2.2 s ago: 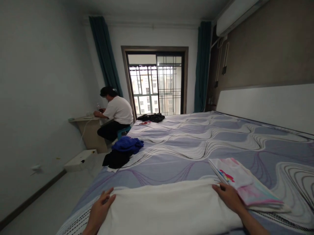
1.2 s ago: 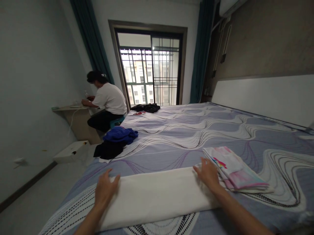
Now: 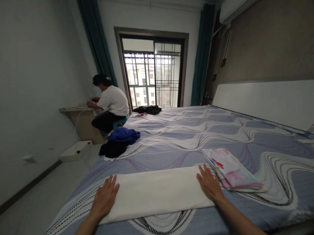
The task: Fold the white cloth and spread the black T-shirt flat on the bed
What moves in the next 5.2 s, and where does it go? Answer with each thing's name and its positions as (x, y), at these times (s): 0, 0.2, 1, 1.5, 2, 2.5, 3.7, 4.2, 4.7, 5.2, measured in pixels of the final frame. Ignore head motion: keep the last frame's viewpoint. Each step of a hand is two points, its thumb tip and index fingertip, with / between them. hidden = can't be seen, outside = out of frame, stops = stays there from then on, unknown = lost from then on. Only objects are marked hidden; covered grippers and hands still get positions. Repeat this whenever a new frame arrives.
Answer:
white cloth: (158, 193) (158, 193) (158, 193) (158, 193) (160, 194) (166, 192) (157, 192) (176, 179) (185, 185) (170, 190)
left hand: (117, 187)/(115, 177) (112, 190)/(112, 179) (89, 214)/(91, 199) (89, 214)/(91, 200) (90, 213)/(93, 200) (99, 218)/(97, 223) (93, 216)/(96, 212) unknown
right hand: (198, 176)/(200, 167) (197, 177)/(199, 168) outside/(118, 202) (103, 228)/(107, 202) (96, 225)/(103, 207) (117, 179)/(118, 178) (99, 215)/(104, 200) (180, 158)/(175, 157) (208, 182)/(209, 181) (196, 197)/(194, 194)

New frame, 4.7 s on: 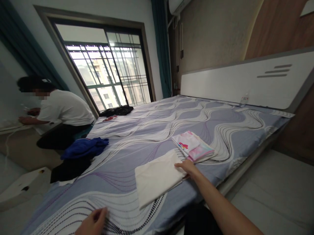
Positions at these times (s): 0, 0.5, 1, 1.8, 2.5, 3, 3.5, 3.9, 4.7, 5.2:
white cloth: (158, 176) (143, 187) (139, 195) (142, 195) (136, 200) (137, 199) (120, 209) (154, 170) (191, 148) (192, 146)
left hand: (106, 207)/(106, 213) (120, 194)/(118, 191) (136, 194)/(136, 184) (142, 196)/(142, 183) (125, 194)/(119, 185) (113, 208)/(112, 212) (89, 211)/(97, 203) (159, 196)/(157, 187) (189, 152)/(191, 154) (191, 154)/(192, 156)
right hand: (176, 166)/(177, 164) (167, 182)/(166, 180) (161, 179)/(162, 186) (166, 184)/(166, 183) (142, 185)/(146, 172) (141, 185)/(140, 172) (116, 187)/(121, 183) (163, 151)/(167, 151) (188, 136)/(190, 136) (190, 134)/(191, 134)

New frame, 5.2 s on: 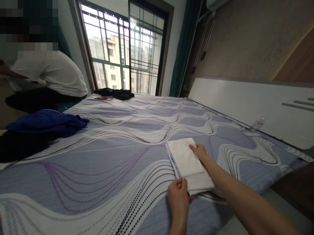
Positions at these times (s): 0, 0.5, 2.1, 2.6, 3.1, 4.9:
black T-shirt with red print: (22, 146) (22, 146) (22, 146) (22, 146) (22, 151) (50, 223)
left hand: (186, 178)/(187, 181) (188, 180)/(180, 169) outside/(38, 223) (16, 171)/(12, 160) (24, 164)/(27, 165) outside
right hand: (190, 146)/(190, 147) (179, 159)/(178, 151) outside/(83, 213) unknown

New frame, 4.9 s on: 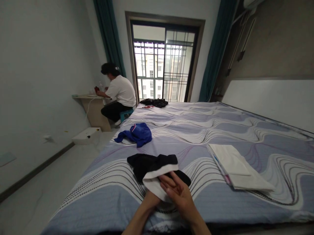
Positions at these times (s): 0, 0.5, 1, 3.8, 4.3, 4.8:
black T-shirt with red print: (157, 171) (156, 189) (161, 182) (192, 209) (177, 199) (164, 190)
left hand: (168, 185)/(168, 178) (145, 172)/(149, 171) (107, 174)/(127, 165) (154, 206)/(155, 204) unknown
right hand: (170, 189)/(167, 173) (172, 183)/(169, 180) (216, 165)/(217, 165) (221, 205)/(215, 200) unknown

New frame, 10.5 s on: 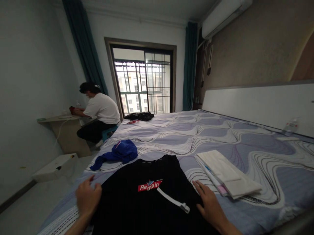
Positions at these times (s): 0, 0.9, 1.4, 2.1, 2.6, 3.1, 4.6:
black T-shirt with red print: (147, 199) (161, 192) (154, 193) (157, 202) (155, 215) hidden (160, 201)
left hand: (102, 179)/(99, 176) (181, 156)/(179, 161) (178, 172)/(173, 179) (172, 183)/(169, 188) (71, 233)/outside unknown
right hand: (202, 204)/(192, 182) (209, 194)/(198, 179) (209, 194)/(198, 180) (211, 197)/(201, 190) (204, 195)/(200, 188) outside/(144, 215) outside/(145, 217)

